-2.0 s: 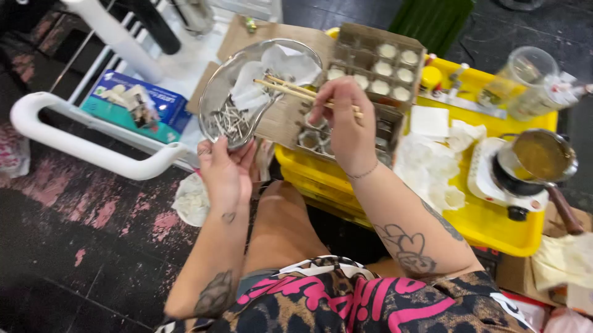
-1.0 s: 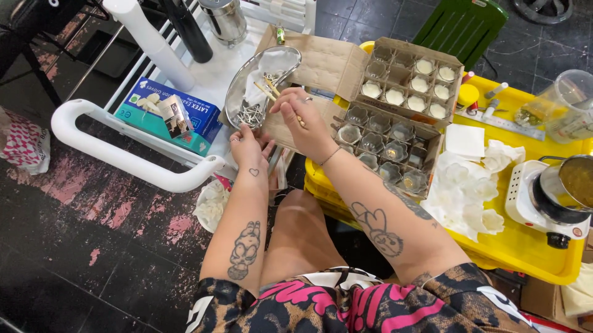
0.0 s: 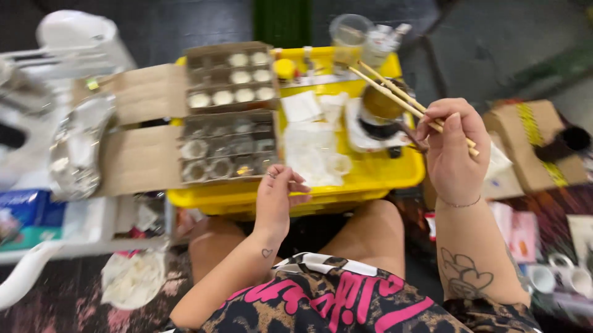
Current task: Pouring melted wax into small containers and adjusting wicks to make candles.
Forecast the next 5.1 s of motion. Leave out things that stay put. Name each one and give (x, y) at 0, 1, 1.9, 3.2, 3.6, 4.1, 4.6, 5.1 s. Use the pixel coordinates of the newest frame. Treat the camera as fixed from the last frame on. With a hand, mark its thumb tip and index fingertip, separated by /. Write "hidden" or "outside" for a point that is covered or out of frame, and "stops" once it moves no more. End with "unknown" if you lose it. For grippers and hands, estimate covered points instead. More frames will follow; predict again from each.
pair of wooden chopsticks: (413, 107) (420, 105) (415, 116) (426, 117) (412, 111) (405, 109) (403, 113) (414, 119)
small steel saucepan with brown handle: (385, 104) (413, 74) (422, 74) (425, 75) (423, 75) (424, 74) (427, 71) (428, 70)
left hand: (287, 171)/(291, 174) (401, 134)/(409, 138) (399, 139)/(404, 144) (398, 142)/(403, 147) (395, 143)/(400, 150) (394, 142)/(399, 150) (393, 141)/(401, 146) (394, 140)/(402, 146)
right hand: (457, 116)/(433, 120) (427, 126)/(422, 116) (427, 145)/(420, 141) (429, 148)/(425, 143) (417, 145)/(409, 137) (421, 145)/(407, 139) (429, 152)/(415, 148) (449, 160)/(433, 160)

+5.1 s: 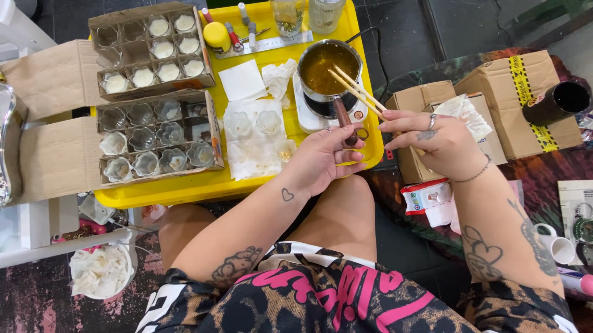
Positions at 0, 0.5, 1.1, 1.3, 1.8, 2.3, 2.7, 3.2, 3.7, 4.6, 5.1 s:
pair of wooden chopsticks: (366, 98) (392, 76) (359, 79) (367, 81) (382, 86) (375, 70) (371, 78) (402, 74) (371, 73) (401, 66) (387, 69)
right hand: (412, 139)/(392, 144) (419, 95)/(424, 93) (395, 92)/(402, 86) (401, 94)/(406, 88) (416, 93)/(422, 89) (416, 84)/(425, 80) (406, 88)/(416, 85) (437, 82)/(449, 80) (404, 82)/(415, 82) (423, 63)/(440, 60) (421, 53)/(437, 54)

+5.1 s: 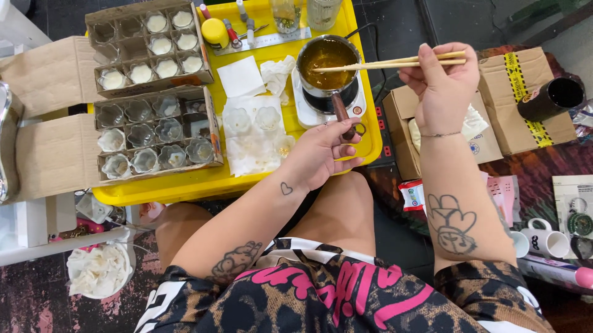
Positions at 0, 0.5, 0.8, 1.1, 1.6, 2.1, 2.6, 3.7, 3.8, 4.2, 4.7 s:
pair of wooden chopsticks: (389, 64) (419, 61) (393, 54) (374, 72) (367, 66) (342, 74) (366, 86) (352, 67) (364, 70) (341, 81) (370, 82)
left hand: (347, 121)/(357, 123) (347, 120)/(357, 122) (351, 122)/(349, 130) (352, 125)/(349, 135) (349, 126)/(356, 128) (331, 127)/(352, 137) (324, 195)/(331, 187) (306, 196)/(308, 186) (306, 196)/(308, 186) (310, 197)/(313, 187) (303, 195)/(307, 185)
right hand: (424, 48)/(440, 48) (451, 44)/(472, 47) (411, 40)/(426, 43) (377, 61)/(383, 62) (370, 62)/(371, 62) (342, 69)/(347, 66) (367, 78)/(371, 76) (349, 71)/(351, 67) (358, 67)/(360, 65) (340, 84)/(339, 75) (368, 75)/(370, 72)

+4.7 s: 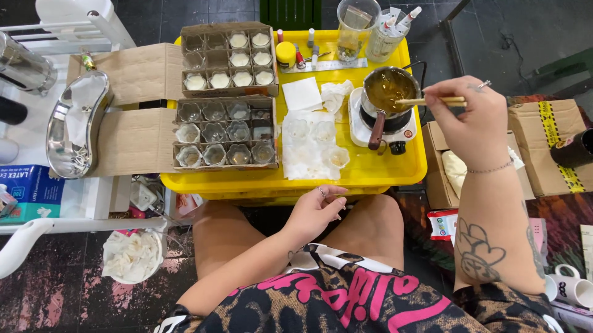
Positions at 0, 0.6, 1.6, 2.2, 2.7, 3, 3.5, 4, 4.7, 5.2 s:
pair of wooden chopsticks: (430, 102) (421, 98) (436, 105) (426, 115) (420, 123) (426, 118) (440, 117) (437, 117) (437, 125) (444, 125)
small empty faceted glass cup: (194, 61) (194, 61) (194, 61) (194, 61) hidden hidden hidden (236, 91) (264, 114) (262, 112)
left hand: (343, 202)/(345, 194) (346, 177)/(352, 171) (281, 170)/(284, 159) (273, 111)/(272, 102) (198, 76)/(181, 72) (209, 80)/(191, 75) (214, 79)/(196, 73) (247, 107)/(234, 108) (272, 129)/(255, 117) (223, 64)/(206, 54)
right hand: (429, 96)/(432, 93) (424, 96)/(427, 94) (445, 101)/(450, 104) (436, 115)/(442, 117) (427, 126)/(430, 124) (431, 121)/(434, 118) (448, 117)/(453, 116) (445, 118)/(450, 114) (443, 122)/(449, 122) (453, 126)/(459, 121)

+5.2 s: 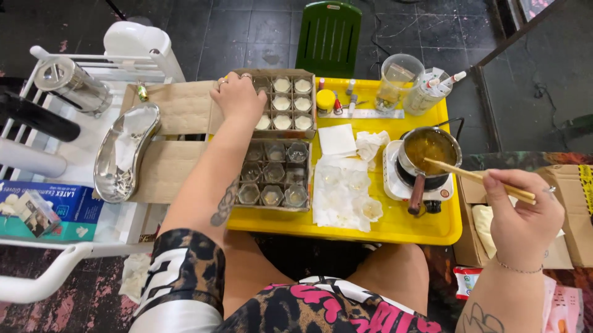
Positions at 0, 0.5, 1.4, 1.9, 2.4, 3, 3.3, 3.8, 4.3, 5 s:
pair of wooden chopsticks: (480, 179) (477, 177) (483, 177) (483, 175) (459, 169) (467, 170) (450, 161) (461, 174) (469, 166) (482, 166)
small empty faceted glass cup: hidden hidden (300, 144) (300, 156) (295, 165) stops
left hand: (263, 94)/(248, 84) (273, 95)/(254, 82) (304, 151)/(282, 144) (304, 167)/(284, 153) (301, 172)/(284, 156) (324, 173)/(315, 163) (380, 197)/(379, 191) (414, 183)/(414, 188) (409, 179)/(413, 188) (405, 184)/(402, 195)
right hand: (489, 182)/(496, 178) (490, 182)/(497, 181) (493, 182)/(497, 179) (490, 175)/(496, 173) (461, 166)/(469, 157) (467, 165)/(471, 156) (447, 163)/(449, 155) (463, 171)/(467, 163) (470, 166)/(475, 162) (494, 170)/(500, 169)

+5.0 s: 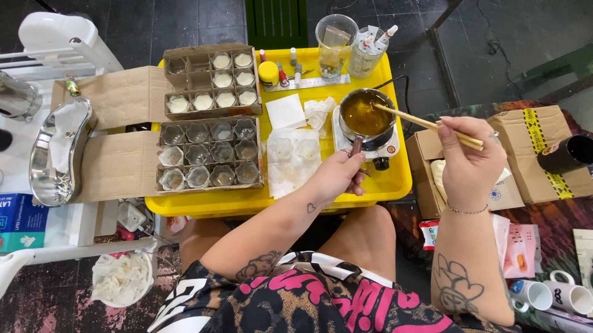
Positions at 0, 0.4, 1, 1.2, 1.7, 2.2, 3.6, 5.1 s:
pair of wooden chopsticks: (428, 125) (429, 127) (419, 134) (413, 132) (359, 138) (293, 136) (277, 137) (277, 144)
small steel saucepan with brown handle: (367, 114) (367, 118) (353, 120) (343, 120) (275, 130) (206, 143) (199, 139) (202, 156)
left hand: (363, 154)/(363, 165) (360, 158)/(360, 168) (348, 161)/(350, 169) (341, 161)/(341, 170) (288, 171)/(293, 178) (234, 180)/(241, 185) (230, 178)/(234, 183) (217, 194)/(222, 198)
right hand: (439, 128)/(444, 126) (445, 130)/(452, 123) (436, 137)/(441, 135) (430, 136)/(435, 135) (379, 143)/(384, 139) (313, 139)/(315, 130) (292, 140)/(293, 132) (293, 148)/(295, 140)

